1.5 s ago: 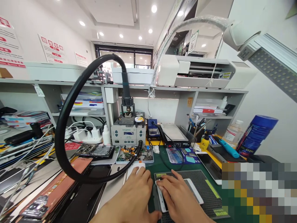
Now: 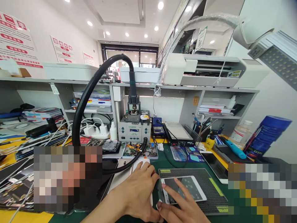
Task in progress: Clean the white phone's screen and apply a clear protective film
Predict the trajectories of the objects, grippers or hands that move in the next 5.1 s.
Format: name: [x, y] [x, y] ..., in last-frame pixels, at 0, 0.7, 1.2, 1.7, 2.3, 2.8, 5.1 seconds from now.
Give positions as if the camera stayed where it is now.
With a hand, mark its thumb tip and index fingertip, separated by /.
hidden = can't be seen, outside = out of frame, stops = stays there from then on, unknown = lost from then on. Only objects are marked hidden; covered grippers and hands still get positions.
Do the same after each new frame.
white smartphone: [183, 189] [184, 190] [184, 191] [185, 192] [193, 193] [192, 205] hidden
small white cleaning wipe: [160, 203] [172, 204] [197, 202] [211, 198] [228, 198] [230, 199] [180, 164]
left hand: [162, 221]/[159, 185] [166, 220]/[162, 184] [170, 209]/[167, 181] [171, 206]/[176, 180] [190, 209]/[193, 179] [185, 220]/[194, 193] unknown
right hand: [163, 211]/[161, 213] [179, 220]/[173, 215] outside/[196, 204] [225, 214]/[211, 200] [239, 202]/[223, 189] [240, 202]/[224, 192] [186, 168]/[177, 166]

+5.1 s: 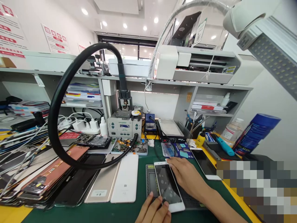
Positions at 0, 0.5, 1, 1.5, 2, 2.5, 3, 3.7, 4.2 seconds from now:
white smartphone: hidden [166, 181] [168, 184] [167, 182] [174, 195] [167, 194] [166, 195] [164, 194] [163, 194]
small white cleaning wipe: [167, 160] [169, 162] [184, 185] [192, 183] [189, 196] [182, 182] [185, 192] [177, 175] [162, 177]
right hand: [172, 164]/[164, 162] [175, 163]/[168, 162] [190, 188]/[180, 179] [200, 186]/[190, 177] [205, 213]/[188, 202] [192, 193]/[178, 182] [190, 211]/[181, 197] [183, 179]/[173, 174] [168, 183]/[158, 179]

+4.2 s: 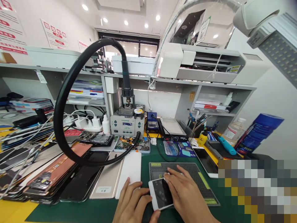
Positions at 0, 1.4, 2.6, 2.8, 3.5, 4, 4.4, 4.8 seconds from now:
white smartphone: [167, 191] [172, 191] [170, 192] [170, 192] [171, 179] [170, 174] [178, 180] [179, 185]
small white cleaning wipe: [166, 175] [152, 208] [213, 197] [218, 198] [212, 213] hidden hidden hidden
left hand: [152, 206]/[152, 202] [141, 217]/[153, 186] unknown
right hand: [172, 180]/[161, 177] outside [222, 202]/[213, 192] [230, 197]/[217, 192] [221, 206]/[203, 201] [170, 174]/[171, 184] [175, 169]/[173, 170] [175, 180]/[181, 176]

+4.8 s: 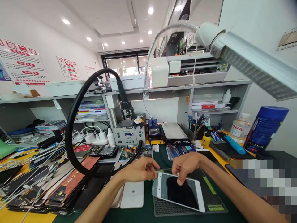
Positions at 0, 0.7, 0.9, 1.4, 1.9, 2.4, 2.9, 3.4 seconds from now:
white smartphone: [180, 191] [173, 189] [173, 191] stops
small white cleaning wipe: hidden [172, 166] [178, 167] [188, 193] [193, 199] [190, 194] [188, 184] [187, 181]
left hand: [158, 178]/[160, 173] [155, 193]/[156, 181] [157, 212]/[157, 182] [156, 212]/[158, 183] [157, 212]/[158, 184] [156, 212]/[158, 184] [155, 212]/[158, 182] [156, 210]/[157, 186]
right hand: [176, 186]/[182, 182] [172, 165]/[170, 167] [177, 164]/[175, 166] [200, 208]/[185, 195] [199, 210]/[188, 195] [200, 208]/[185, 193] [197, 193]/[187, 194] [197, 190]/[189, 192]

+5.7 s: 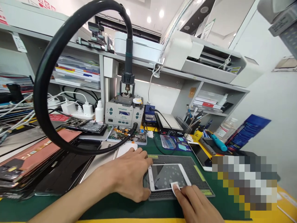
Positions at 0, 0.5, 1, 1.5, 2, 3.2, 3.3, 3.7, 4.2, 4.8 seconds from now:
small white cleaning wipe: [175, 187] [192, 184] [183, 165] [175, 163] [153, 163] [153, 188] [153, 188] [151, 168] [151, 165] [153, 181]
left hand: [150, 194]/[150, 171] [152, 192]/[151, 170] [153, 191]/[150, 173] [152, 191]/[148, 173] [154, 194]/[145, 171] stops
right hand: [172, 215]/[171, 187] [198, 199]/[186, 184] [190, 169]/[186, 177] [183, 167]/[179, 174] [161, 170]/[154, 172] [157, 189]/[157, 194] [155, 190]/[157, 192] [161, 180]/[150, 174] [159, 176]/[151, 176] [154, 188]/[152, 184]

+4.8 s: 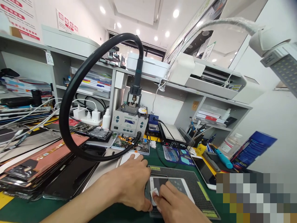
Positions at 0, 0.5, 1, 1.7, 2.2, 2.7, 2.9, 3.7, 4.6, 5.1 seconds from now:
white smartphone: [171, 190] [172, 191] [169, 193] [169, 193] [169, 193] [173, 192] [172, 192] [163, 192] [174, 193] [174, 194]
small white cleaning wipe: [155, 195] [150, 199] [172, 200] [193, 201] [189, 185] [185, 179] [181, 178] [154, 173] [185, 179] [195, 197]
left hand: [151, 210]/[145, 184] [149, 201]/[150, 182] [145, 198]/[150, 179] [147, 200]/[152, 179] [148, 201]/[152, 176] [155, 202]/[156, 180] [155, 204]/[153, 184] [155, 207]/[148, 185] [154, 205]/[151, 185] [155, 204]/[151, 186]
right hand: [155, 202]/[153, 198] [147, 205]/[148, 211] [170, 207]/[171, 210] outside/[187, 201] [197, 198]/[192, 201] [191, 187]/[187, 193] [188, 184]/[185, 192] [159, 185]/[157, 192] [194, 183]/[192, 194] [202, 210]/[195, 213]

